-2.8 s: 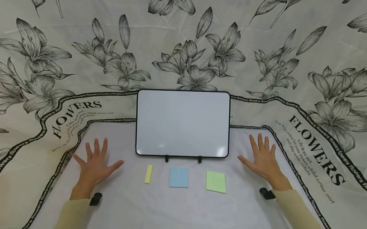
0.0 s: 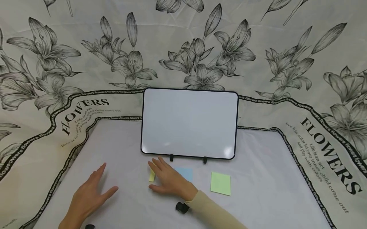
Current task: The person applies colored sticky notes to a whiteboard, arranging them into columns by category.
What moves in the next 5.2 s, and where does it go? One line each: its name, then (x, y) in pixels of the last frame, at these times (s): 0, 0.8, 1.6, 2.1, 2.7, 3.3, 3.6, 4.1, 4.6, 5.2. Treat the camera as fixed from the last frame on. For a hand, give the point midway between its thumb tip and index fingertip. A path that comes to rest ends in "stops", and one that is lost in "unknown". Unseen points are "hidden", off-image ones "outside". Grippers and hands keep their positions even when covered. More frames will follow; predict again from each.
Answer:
left hand: (118, 174) (124, 173) (129, 175) (138, 176) (152, 172) (156, 174) (157, 176) stops
right hand: (156, 173) (157, 175) (158, 176) (160, 172) (162, 167) (162, 166) (162, 166) (160, 166) (161, 163) (162, 159)

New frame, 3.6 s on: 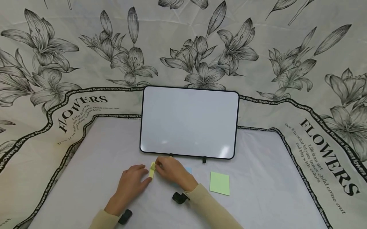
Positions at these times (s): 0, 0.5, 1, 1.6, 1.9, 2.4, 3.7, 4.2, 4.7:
narrow yellow sticky note: (153, 167) (152, 167) (153, 165) (154, 163) (155, 162) (157, 159) (158, 156) stops
right hand: (161, 165) (159, 165) (160, 162) (162, 158) (163, 156) (165, 154) (167, 148) stops

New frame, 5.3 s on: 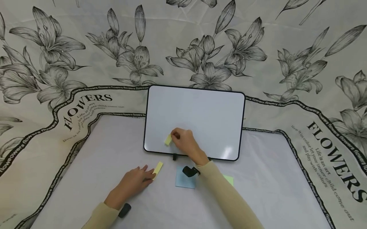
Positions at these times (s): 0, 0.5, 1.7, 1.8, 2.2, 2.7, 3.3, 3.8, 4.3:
narrow yellow sticky note: (169, 140) (167, 122) (159, 87) (159, 87) (159, 88) (158, 88) (158, 95) stops
right hand: (177, 135) (173, 118) (166, 84) (166, 84) (164, 83) (164, 83) (164, 92) (164, 100) (166, 109)

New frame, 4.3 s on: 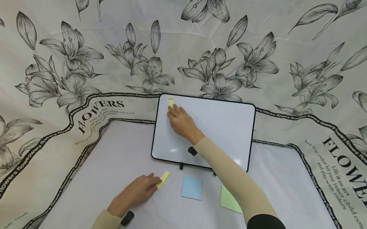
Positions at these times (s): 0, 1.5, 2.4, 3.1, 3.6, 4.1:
left hand: (165, 183) (171, 105) (172, 106) (173, 106) (172, 108) (168, 123)

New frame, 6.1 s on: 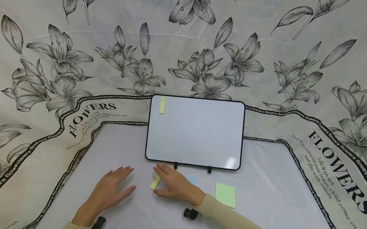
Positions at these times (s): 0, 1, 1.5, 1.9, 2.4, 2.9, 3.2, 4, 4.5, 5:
left hand: (141, 177) (141, 184) (142, 186) (143, 186) (146, 187) (150, 187) (151, 187) (153, 188) stops

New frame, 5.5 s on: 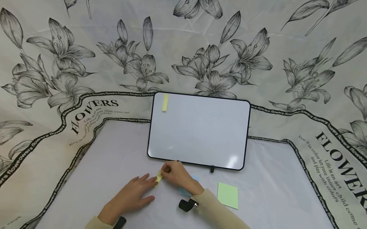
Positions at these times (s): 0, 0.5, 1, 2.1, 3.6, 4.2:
narrow yellow sticky note: (160, 174) (163, 171) (163, 168) (167, 136) (164, 114) (162, 116)
right hand: (167, 172) (170, 168) (171, 162) (175, 134) (171, 112) (169, 115)

